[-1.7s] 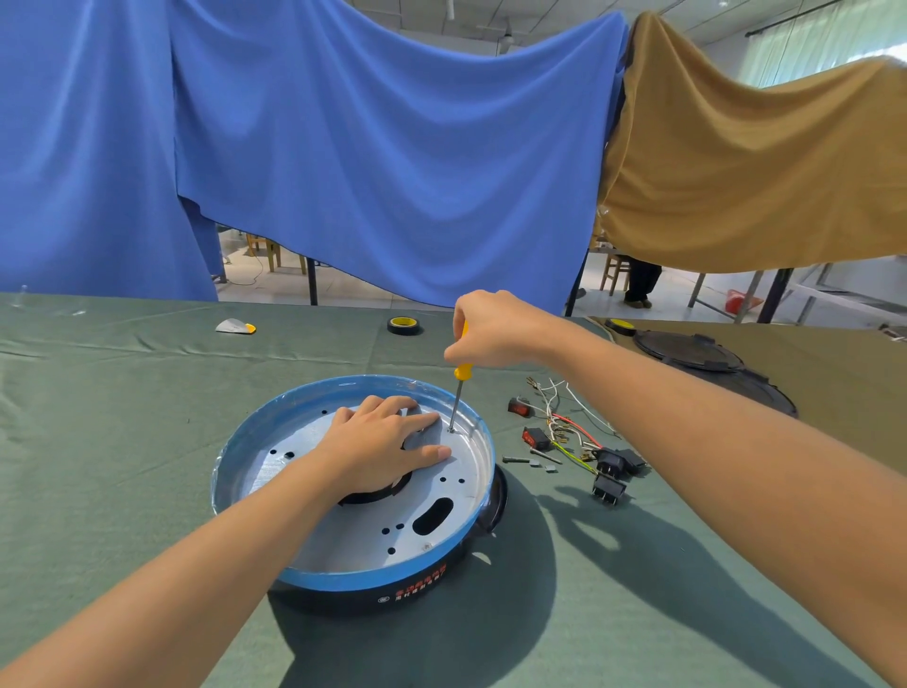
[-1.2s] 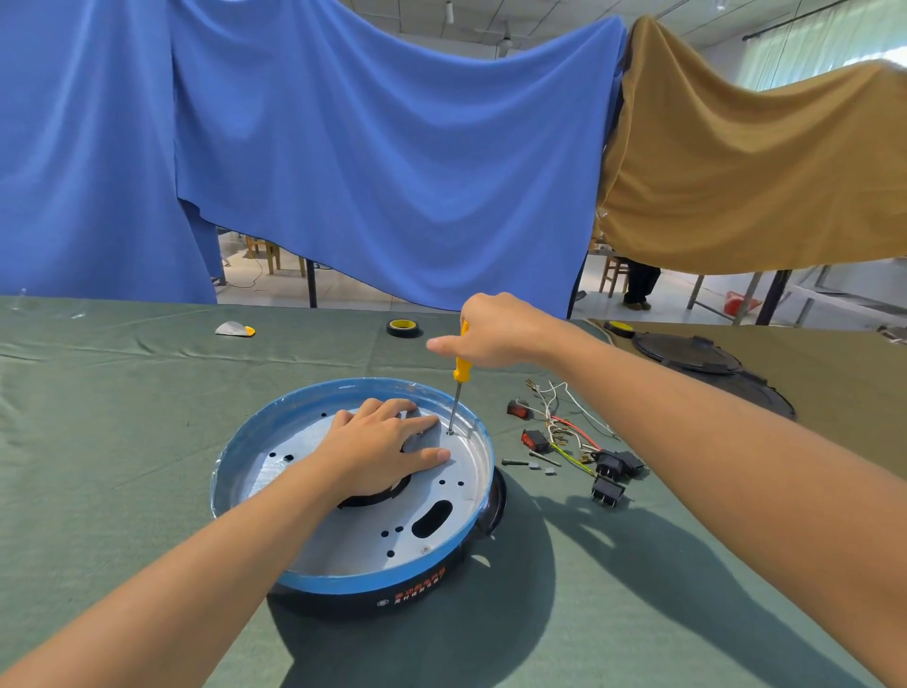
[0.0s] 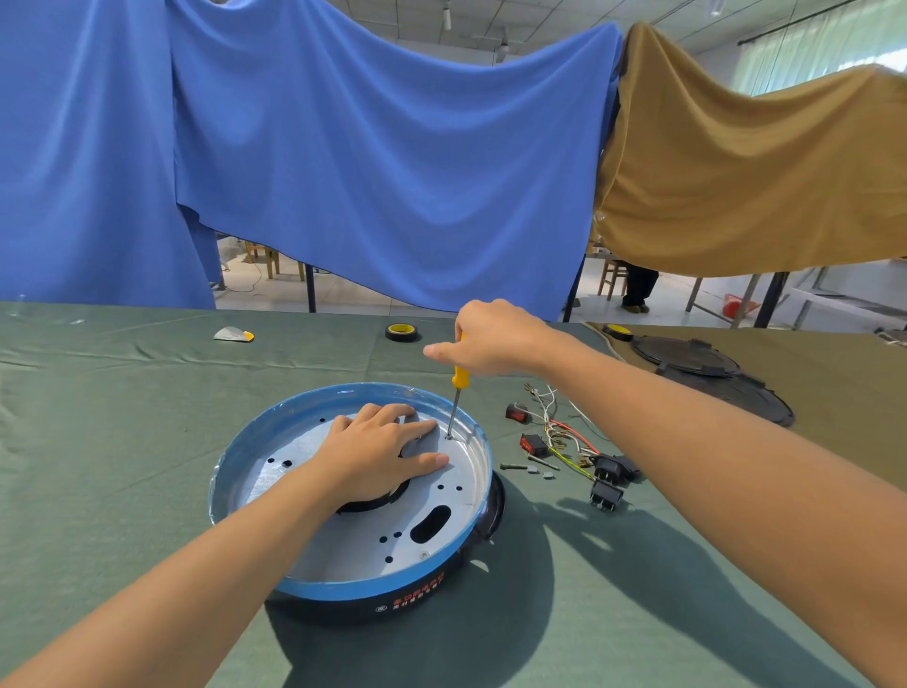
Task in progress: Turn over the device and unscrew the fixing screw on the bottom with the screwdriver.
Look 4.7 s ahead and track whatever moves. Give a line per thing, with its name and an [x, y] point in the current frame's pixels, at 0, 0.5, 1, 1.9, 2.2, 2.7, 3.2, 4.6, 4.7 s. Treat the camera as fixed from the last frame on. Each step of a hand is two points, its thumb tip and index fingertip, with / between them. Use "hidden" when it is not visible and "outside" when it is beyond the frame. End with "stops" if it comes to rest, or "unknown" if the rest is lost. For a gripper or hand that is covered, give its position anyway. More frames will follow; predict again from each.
yellow-handled screwdriver: [461, 380] [458, 381] [461, 383] [474, 368] [494, 360] [519, 375] [481, 380] [435, 374] [421, 377]
round blue-rimmed electric cooker body: [353, 495] [353, 495] [353, 495] [353, 495] [353, 495] [353, 495] [353, 495] [311, 476] [293, 481]
small metal screw: [448, 437] [449, 436] [449, 435] [453, 430] [452, 429] [434, 388] [457, 387] [517, 465] [517, 465]
left hand: [444, 454]/[435, 416] [444, 455]/[435, 416] [449, 431]/[455, 423] [447, 428]/[456, 426] [452, 420]/[448, 427] [433, 382]/[428, 387] [456, 371]/[459, 378] [395, 397]/[398, 396] [380, 399]/[383, 399]
right hand: [429, 349]/[472, 356] [453, 360]/[463, 351] [439, 362]/[463, 362] [463, 353]/[472, 345] [484, 344]/[503, 346] [497, 333]/[504, 341] [452, 397]/[483, 403] [450, 413]/[452, 401] [433, 418]/[436, 409]

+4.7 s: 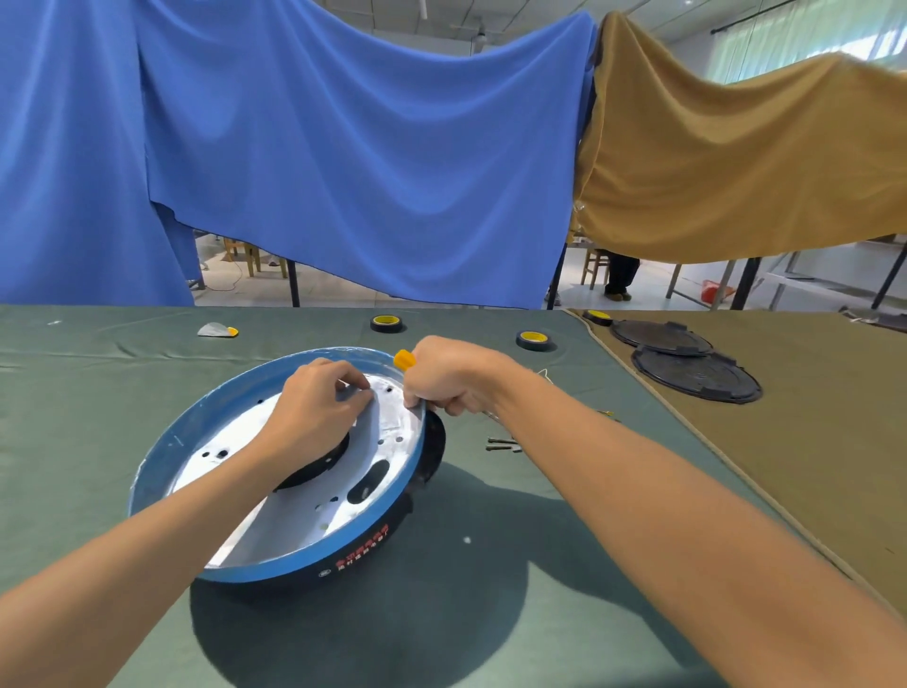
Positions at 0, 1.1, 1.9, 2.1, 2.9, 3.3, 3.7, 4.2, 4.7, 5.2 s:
yellow-handled screwdriver: [405, 362] [432, 411] [413, 436] [436, 468] [498, 418] [500, 423] [464, 387] [444, 386] [453, 386] [479, 366]
round blue-rimmed electric cooker body: [283, 465] [249, 487] [252, 482] [252, 484] [362, 456] [360, 462] [354, 470] [353, 487] [344, 475] [344, 475]
left hand: [366, 385]/[369, 385] [351, 415]/[352, 416] [351, 421]/[352, 414] [352, 421]/[354, 413] [438, 438]/[445, 416] [439, 451]/[441, 419] [437, 452]/[431, 415] [439, 459]/[433, 416] [442, 458]/[437, 414] [447, 464]/[436, 418]
right hand: [418, 400]/[421, 391] [433, 446]/[438, 435] [372, 458]/[416, 465] [395, 471]/[406, 461] [469, 425]/[481, 407] [466, 434]/[482, 422] [449, 418]/[457, 413] [432, 413]/[425, 413] [422, 399]/[450, 420] [440, 316]/[481, 357]

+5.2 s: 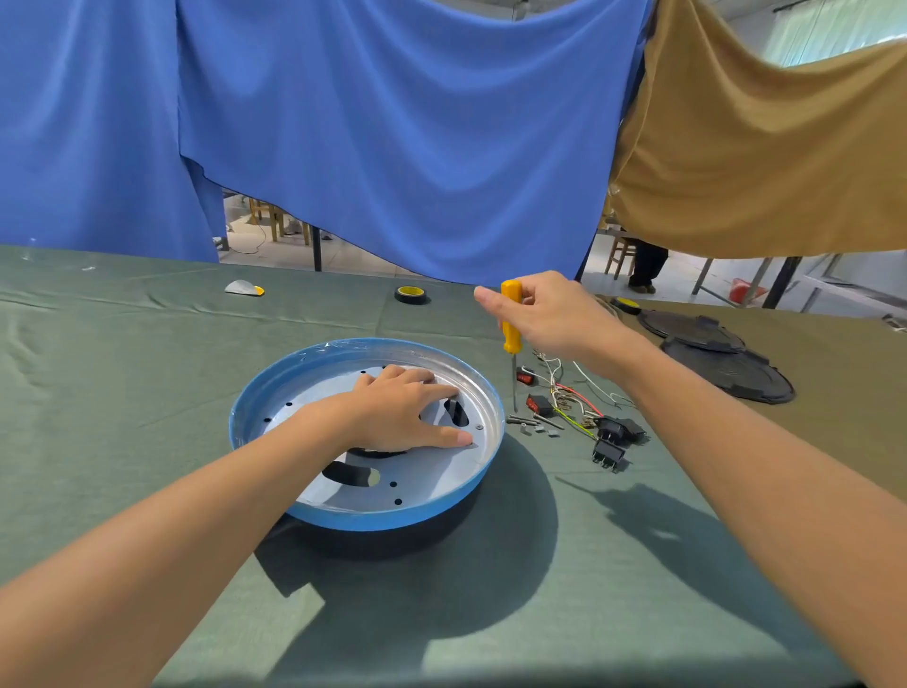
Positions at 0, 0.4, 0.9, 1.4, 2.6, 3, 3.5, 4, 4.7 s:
yellow-handled screwdriver: [512, 340] [510, 332] [494, 359] [497, 359] [500, 363] [494, 364] [496, 367] [496, 365] [484, 364]
right hand: [477, 285]/[514, 331] [501, 272]/[528, 311] [474, 306]/[504, 338] [480, 331]/[493, 335] [468, 330]/[515, 338] [464, 345]/[500, 345] [491, 379]/[493, 367] [493, 371]/[495, 356] [470, 377]/[486, 365]

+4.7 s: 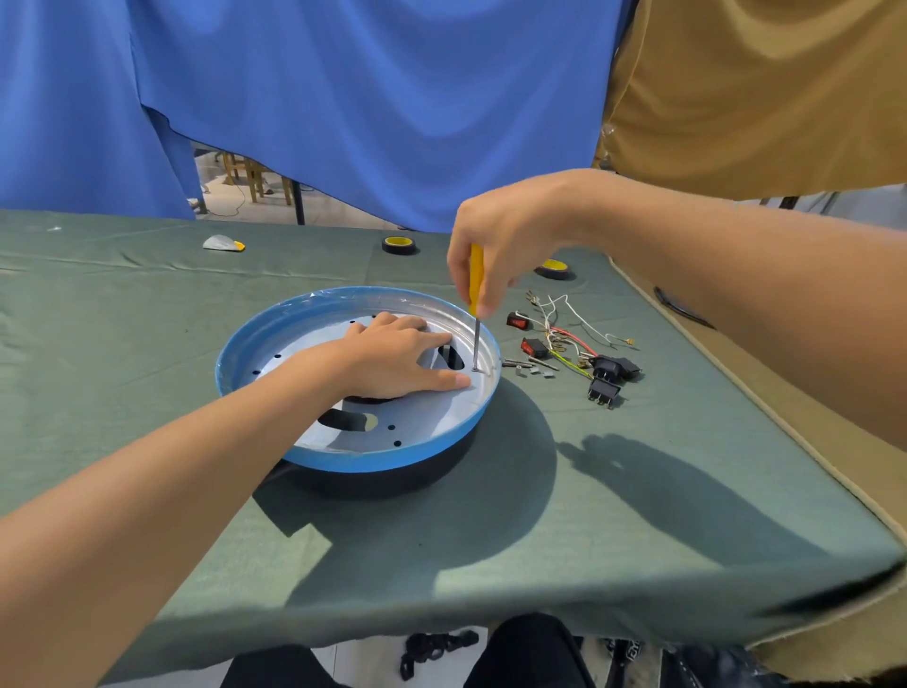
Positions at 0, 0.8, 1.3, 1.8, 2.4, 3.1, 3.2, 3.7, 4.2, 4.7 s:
yellow-handled screwdriver: [476, 302] [496, 302] [497, 305] [497, 305] [492, 299] stops
right hand: [463, 316]/[479, 303] [463, 275]/[514, 283] [476, 287]/[521, 295] [472, 287]/[517, 289] [477, 293]/[491, 283] [466, 269]/[484, 267] [462, 269]/[488, 271] [457, 265]/[506, 268] [455, 273]/[498, 276] [450, 263]/[513, 269]

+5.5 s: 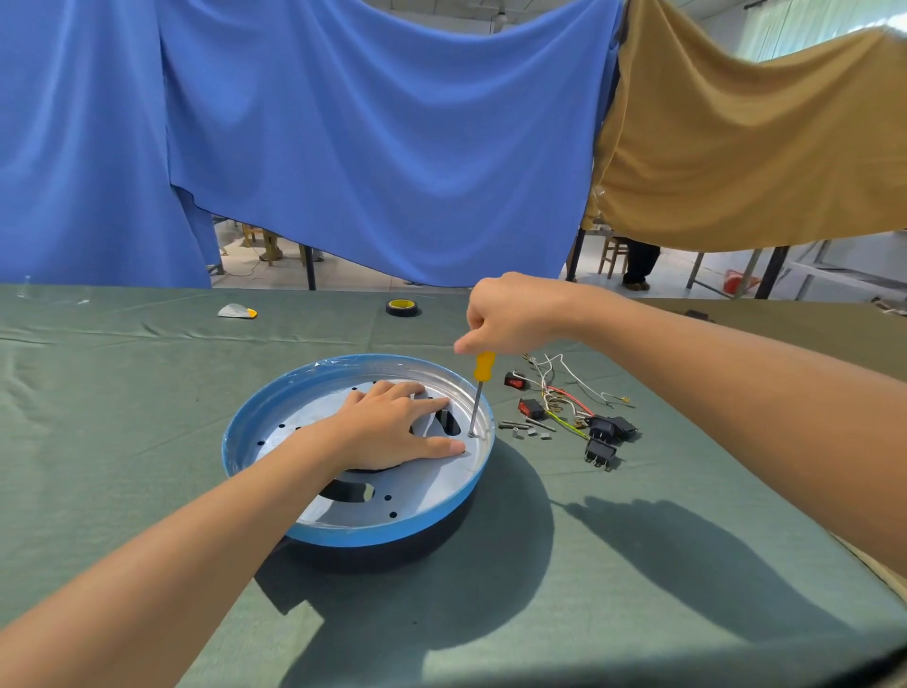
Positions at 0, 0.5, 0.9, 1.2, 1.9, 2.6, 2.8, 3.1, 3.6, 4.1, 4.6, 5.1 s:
right hand: [453, 340]/[496, 344] [462, 349]/[473, 348] [457, 356]/[477, 351] [464, 356]/[480, 354] [458, 348]/[494, 348] [456, 347]/[508, 348] [461, 365]/[479, 350] [467, 355]/[489, 351] [454, 353]/[479, 345] [444, 338]/[500, 344] [463, 355]/[481, 350] [457, 357]/[469, 352]

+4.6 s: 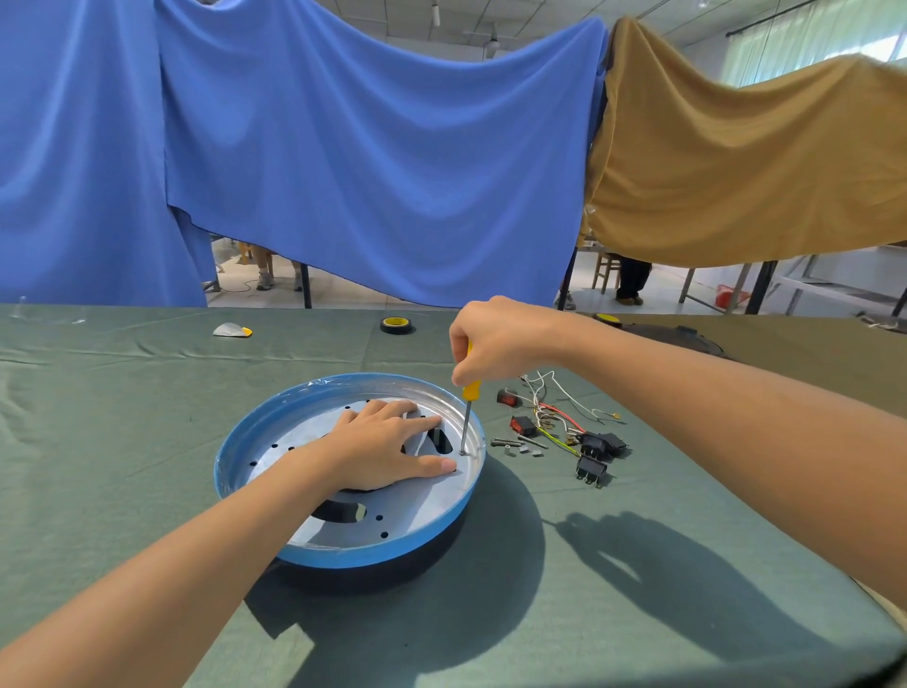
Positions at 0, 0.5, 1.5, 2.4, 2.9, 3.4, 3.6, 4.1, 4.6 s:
yellow-handled screwdriver: [471, 392] [467, 390] [476, 391] [472, 388] [484, 389] [483, 379] stops
left hand: [452, 463]/[441, 415] [453, 463]/[441, 416] [452, 460]/[439, 415] [464, 446]/[474, 448] [472, 436]/[468, 441] [468, 444]/[475, 442] [471, 440]/[473, 441] [473, 439]/[468, 430] [473, 439]/[475, 437]
right hand: [454, 374]/[472, 368] [447, 376]/[460, 371] [448, 367]/[488, 363] [476, 373]/[462, 375] [454, 364]/[494, 366] [478, 377]/[470, 366] [482, 376]/[470, 363] [471, 365]/[463, 354] [481, 365]/[458, 353]

